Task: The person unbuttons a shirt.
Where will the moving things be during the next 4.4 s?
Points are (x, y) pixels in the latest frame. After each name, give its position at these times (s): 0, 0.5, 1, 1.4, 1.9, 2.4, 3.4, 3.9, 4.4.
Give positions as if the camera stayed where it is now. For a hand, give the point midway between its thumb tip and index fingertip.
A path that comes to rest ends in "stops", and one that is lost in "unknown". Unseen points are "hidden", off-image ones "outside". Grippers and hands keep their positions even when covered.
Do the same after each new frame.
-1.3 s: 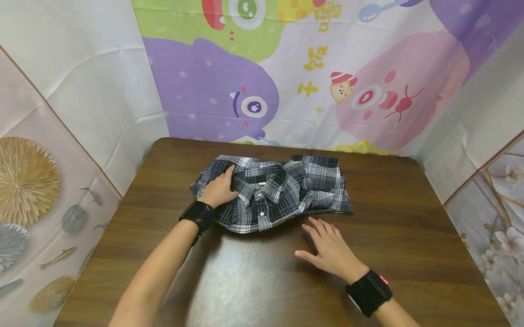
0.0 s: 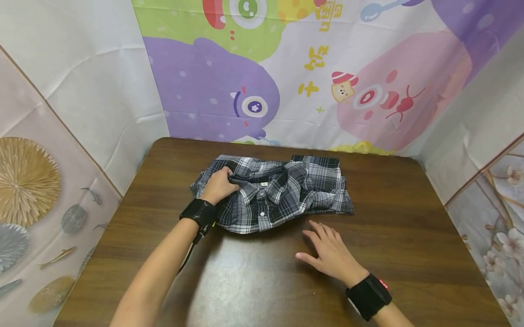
left hand: (235, 180) (244, 173) (260, 172) (266, 178) (270, 191) (266, 207) (245, 187) (234, 208) (224, 196)

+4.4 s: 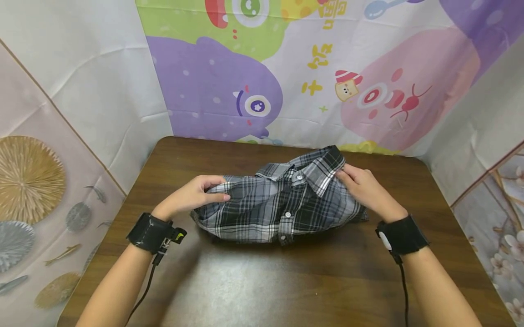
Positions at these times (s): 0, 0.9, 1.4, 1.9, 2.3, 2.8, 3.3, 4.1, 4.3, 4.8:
black and grey plaid shirt: (278, 202) (277, 193) (275, 191) (274, 197) stops
left hand: (226, 195) (229, 148) (229, 139) (223, 151) (211, 159) (203, 180) (209, 196) (202, 193) (197, 189) (192, 187)
right hand: (332, 176) (335, 152) (321, 148) (311, 161) (335, 168) (340, 186) (325, 202) (332, 201) (341, 195) (353, 192)

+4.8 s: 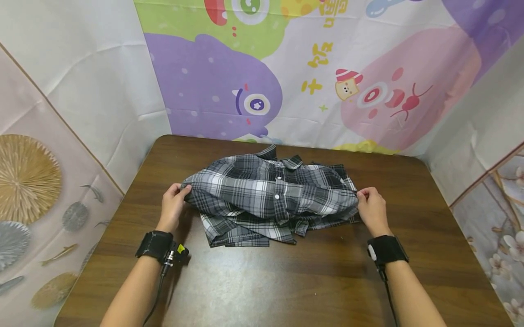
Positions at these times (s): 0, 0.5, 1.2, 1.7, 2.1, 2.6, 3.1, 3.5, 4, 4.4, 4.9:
black and grey plaid shirt: (274, 198) (274, 198) (275, 199) (276, 198) (277, 197) (278, 203) (278, 208) (278, 209) (277, 209) (279, 208) (281, 215)
left hand: (190, 187) (190, 188) (203, 205) (196, 192) (190, 175) (196, 187) (197, 207) (188, 209) (194, 220) (194, 196) (193, 185)
right hand: (354, 192) (355, 193) (341, 214) (352, 197) (364, 179) (359, 191) (353, 216) (358, 224) (354, 236) (364, 209) (369, 195)

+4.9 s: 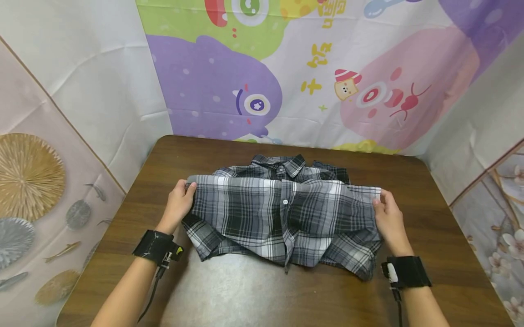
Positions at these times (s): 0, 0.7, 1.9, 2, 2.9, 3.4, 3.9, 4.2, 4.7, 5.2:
black and grey plaid shirt: (282, 213) (280, 227) (276, 222) (275, 219) (277, 216) (277, 217) (277, 217) (275, 219) (275, 227) (276, 227)
left hand: (194, 185) (193, 201) (249, 185) (249, 182) (240, 181) (199, 195) (199, 191) (200, 191) (188, 217) (179, 246)
right hand: (368, 193) (360, 220) (303, 193) (302, 191) (322, 191) (344, 217) (334, 212) (336, 218) (339, 239) (348, 264)

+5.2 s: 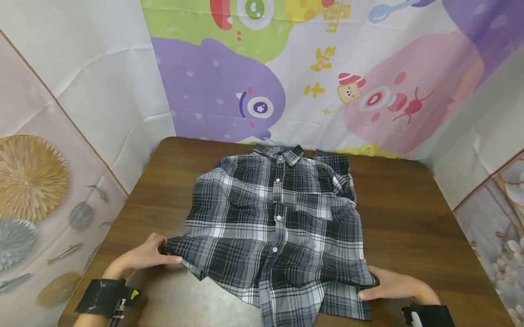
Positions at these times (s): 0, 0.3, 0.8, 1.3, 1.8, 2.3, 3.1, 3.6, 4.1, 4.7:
left hand: (180, 248) (187, 241) (186, 244) (175, 247) (228, 195) (244, 199) (244, 196) (244, 192) (245, 199) (244, 229)
right hand: (349, 270) (342, 261) (350, 259) (363, 262) (327, 201) (307, 203) unknown

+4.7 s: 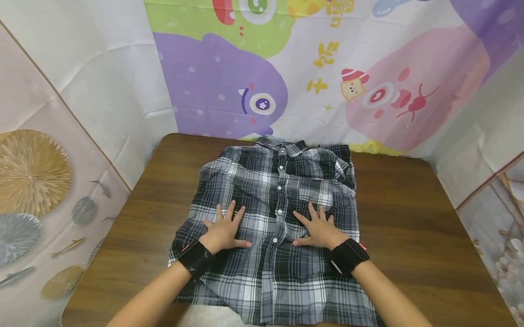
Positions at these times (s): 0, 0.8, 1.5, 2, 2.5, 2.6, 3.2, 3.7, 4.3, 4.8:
left hand: (246, 222) (246, 224) (251, 206) unknown
right hand: (290, 222) (293, 226) (300, 220) (298, 210) (299, 209) unknown

